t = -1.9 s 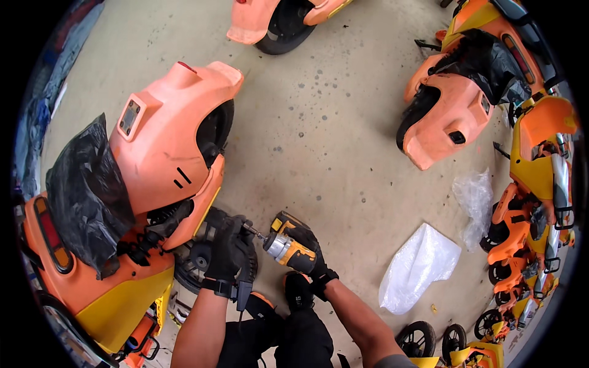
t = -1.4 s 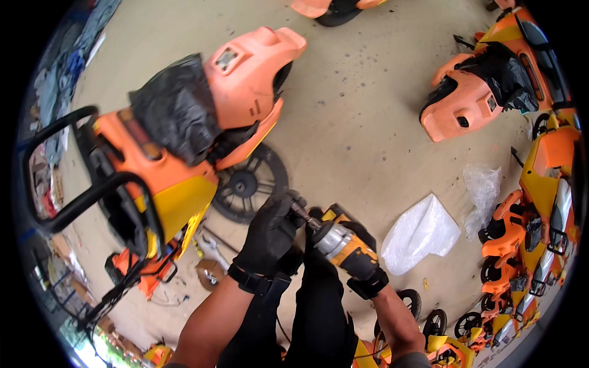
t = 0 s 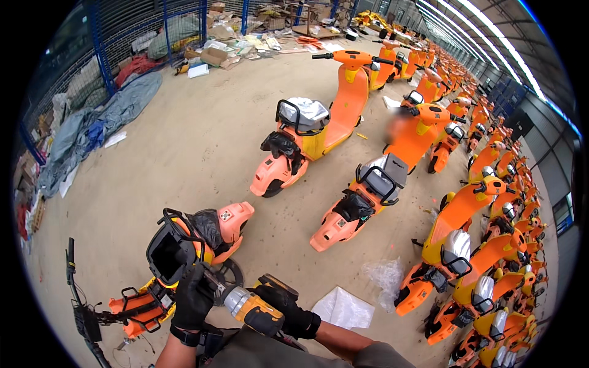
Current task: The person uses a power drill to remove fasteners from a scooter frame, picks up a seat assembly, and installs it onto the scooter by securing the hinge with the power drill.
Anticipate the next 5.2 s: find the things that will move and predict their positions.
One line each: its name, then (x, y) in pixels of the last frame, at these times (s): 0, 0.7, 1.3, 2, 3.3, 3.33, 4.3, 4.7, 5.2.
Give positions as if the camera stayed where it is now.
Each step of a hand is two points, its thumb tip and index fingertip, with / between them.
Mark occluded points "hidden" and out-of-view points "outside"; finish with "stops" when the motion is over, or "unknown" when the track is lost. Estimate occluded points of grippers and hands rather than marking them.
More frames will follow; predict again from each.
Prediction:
yellow and black power drill: (255, 309) (233, 304) (218, 305) (218, 313) (203, 269) (204, 268) (207, 256) (209, 249) (200, 248)
left hand: (198, 272)/(208, 271) (180, 259)/(189, 256) (161, 265)/(170, 258) (163, 276)/(174, 271) (185, 253)/(188, 254) (186, 253)/(189, 253) (194, 253)/(197, 252) (203, 262)/(206, 261) (205, 277)/(213, 278)
right hand: (257, 306)/(250, 292) (229, 299)/(221, 291) (215, 309)/(207, 298) (220, 297)/(211, 300) (205, 282)/(202, 274) (206, 282)/(202, 274) (202, 268)/(202, 259) (203, 265)/(207, 262) (196, 266)/(199, 263)

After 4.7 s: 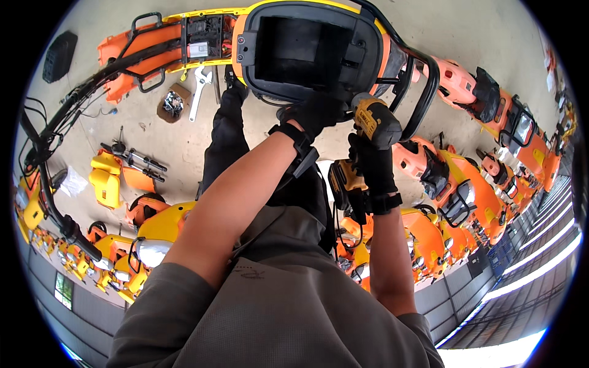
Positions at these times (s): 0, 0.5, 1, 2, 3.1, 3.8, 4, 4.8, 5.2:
yellow and black power drill: (375, 121) (375, 122) (374, 121) (373, 122) (368, 127) (359, 168) (359, 183) (363, 192) (360, 189)
left hand: (344, 111)/(345, 109) (343, 166)/(343, 163) (341, 165)/(338, 163) (340, 156)/(338, 158) (357, 98)/(355, 95) (377, 114)/(370, 122) (377, 101)/(376, 117) (381, 102)/(389, 107) (380, 110)/(386, 113)
right hand: (351, 138)/(356, 133) (346, 135)/(349, 130) (344, 134)/(347, 133) (344, 134)/(348, 133) (344, 144)/(355, 139) (354, 163)/(347, 149) (365, 172)/(353, 158) (364, 187)/(351, 171) (352, 182)/(350, 165)

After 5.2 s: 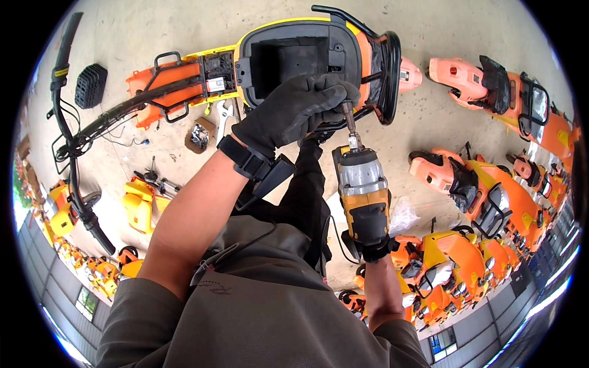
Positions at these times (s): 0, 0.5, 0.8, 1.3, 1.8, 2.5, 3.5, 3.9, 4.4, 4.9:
yellow and black power drill: (363, 191) (359, 144) (369, 110) (379, 101) (380, 86) (381, 69) (372, 67) (370, 67) (374, 76) (378, 105)
left hand: (339, 87)/(355, 93) (334, 71)/(347, 71) (339, 52)/(348, 58) (353, 88)/(353, 68) (348, 66)/(350, 69) (346, 119)/(351, 110) (353, 120)/(346, 117) (353, 123)/(354, 116) (347, 56)/(352, 61) (358, 64)/(363, 61)
right hand: (351, 184)/(350, 169) (335, 159)/(340, 149) (340, 131)/(354, 117) (345, 115)/(356, 107) (347, 102)/(353, 99) (363, 99)/(354, 87) (347, 101)/(346, 90) (346, 89)/(349, 83) (342, 92)/(350, 88) (348, 126)/(364, 114)

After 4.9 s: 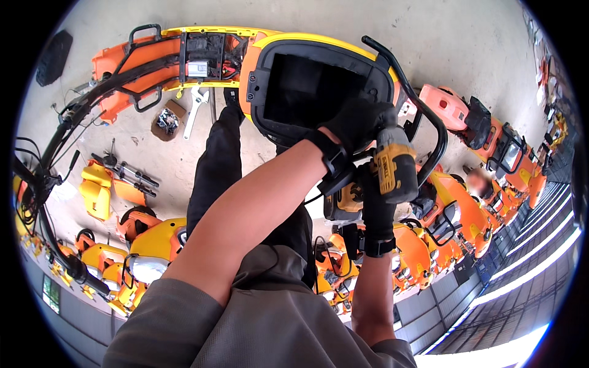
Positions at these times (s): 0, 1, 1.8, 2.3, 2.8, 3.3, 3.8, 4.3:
yellow and black power drill: (394, 166) (400, 292) (362, 284) (303, 260) (276, 227) (297, 194) (306, 161) (312, 145)
left hand: (391, 125)/(394, 119) (371, 334)/(387, 320) (353, 334)/(366, 320) (296, 267)/(303, 258) (275, 230)/(272, 221) (304, 198)/(303, 187) (320, 179)/(315, 171) (307, 161)/(297, 156)
right hand: (361, 174)/(374, 162) (376, 301)/(385, 292) (339, 294)/(350, 296) (306, 261)/(304, 245) (279, 228)/(278, 212) (299, 198)/(300, 186) (309, 189)/(318, 170) (310, 164)/(316, 154)

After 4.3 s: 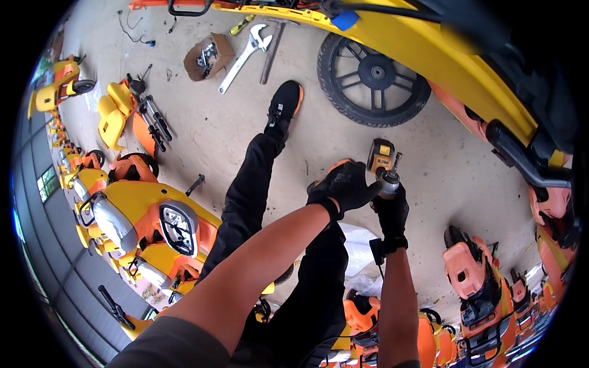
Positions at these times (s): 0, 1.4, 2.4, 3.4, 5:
yellow and black power drill: (385, 170) (377, 184) hidden (214, 227) hidden
silver-covered scooter seat with white underside: (179, 227) (179, 227) (179, 227) (185, 226) (203, 155)
left hand: (374, 186)/(361, 172) (144, 268)/(153, 262) (165, 298)/(172, 300) (238, 350)/(244, 349) (133, 280)/(138, 272)
right hand: (375, 195)/(389, 183) (387, 197)/(391, 190) (208, 174)/(218, 170) (185, 199)/(187, 185) (103, 266)/(102, 240)

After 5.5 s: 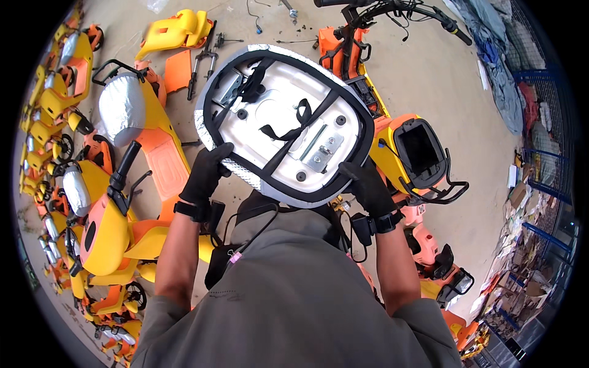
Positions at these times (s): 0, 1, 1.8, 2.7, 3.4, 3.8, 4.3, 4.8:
silver-covered scooter seat with white underside: (285, 126) (300, 124) (303, 121) (315, 129) (302, 125) (294, 122) (292, 118) (286, 123)
left hand: (229, 147)/(233, 157) (257, 146)/(264, 146) (263, 143)/(262, 142) (263, 136)/(257, 136) (257, 138)/(262, 142) (250, 142)/(255, 138) (243, 140)/(254, 133) (242, 151)/(250, 136)
right hand: (345, 171)/(341, 160) (347, 168)/(354, 165) (318, 101)/(315, 86) (327, 122)/(322, 103) (322, 160)/(330, 156) (320, 155)/(327, 150) (352, 150)/(329, 139) (379, 140)/(327, 131)

